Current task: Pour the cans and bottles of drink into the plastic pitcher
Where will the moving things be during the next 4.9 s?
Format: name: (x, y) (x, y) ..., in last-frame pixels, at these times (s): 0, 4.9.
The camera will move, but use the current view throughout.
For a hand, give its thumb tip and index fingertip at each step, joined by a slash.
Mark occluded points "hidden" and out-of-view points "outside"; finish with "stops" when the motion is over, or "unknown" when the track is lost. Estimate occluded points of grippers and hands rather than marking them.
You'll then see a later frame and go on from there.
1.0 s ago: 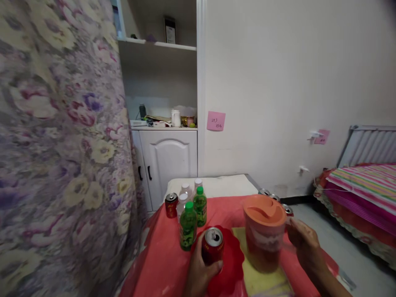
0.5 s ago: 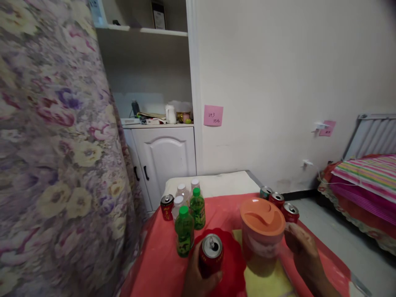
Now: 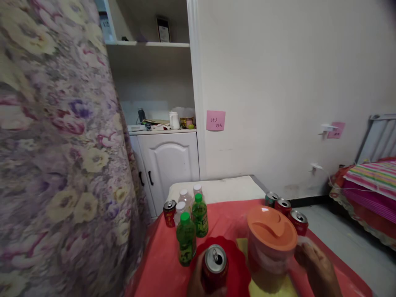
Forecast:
red drink can: (215, 270) (319, 249)
left hand: (224, 291)/(210, 253) (221, 294)/(220, 273)
right hand: (301, 244)/(295, 253) (336, 273)/(330, 263)

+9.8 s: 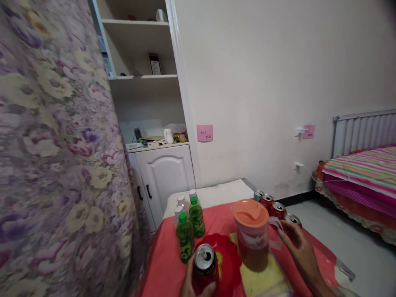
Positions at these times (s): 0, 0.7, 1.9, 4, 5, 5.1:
clear plastic pitcher with orange lid: (252, 233) (252, 233) (254, 236) hidden (240, 257) (240, 256)
red drink can with black top band: (205, 268) (207, 256) (207, 263) (203, 265) stops
left hand: (211, 279)/(198, 252) (207, 263)/(208, 245) (215, 276)/(206, 246) (214, 279)/(205, 246) (217, 281)/(206, 247) (217, 281)/(207, 246)
right hand: (279, 230)/(279, 223) (272, 220)/(273, 234) (273, 223)/(273, 237) unknown

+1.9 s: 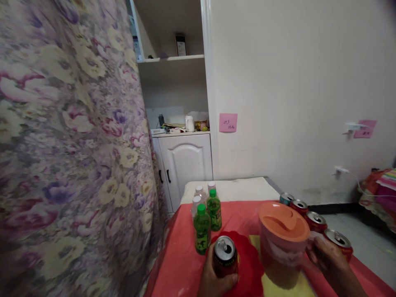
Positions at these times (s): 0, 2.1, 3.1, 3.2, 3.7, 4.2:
clear plastic pitcher with orange lid: (283, 244) hidden (275, 273) (275, 273) (274, 275) (277, 275)

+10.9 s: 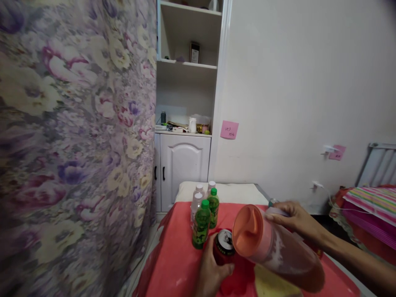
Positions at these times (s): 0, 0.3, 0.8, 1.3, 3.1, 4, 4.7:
clear plastic pitcher with orange lid: (277, 247) (278, 247) (278, 248) hidden hidden (276, 234) (276, 234)

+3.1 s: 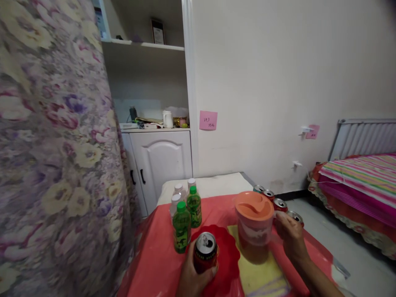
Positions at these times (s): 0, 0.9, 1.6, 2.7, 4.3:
red drink can with black top band: (205, 253) (207, 257) (208, 257) (213, 260) (226, 265)

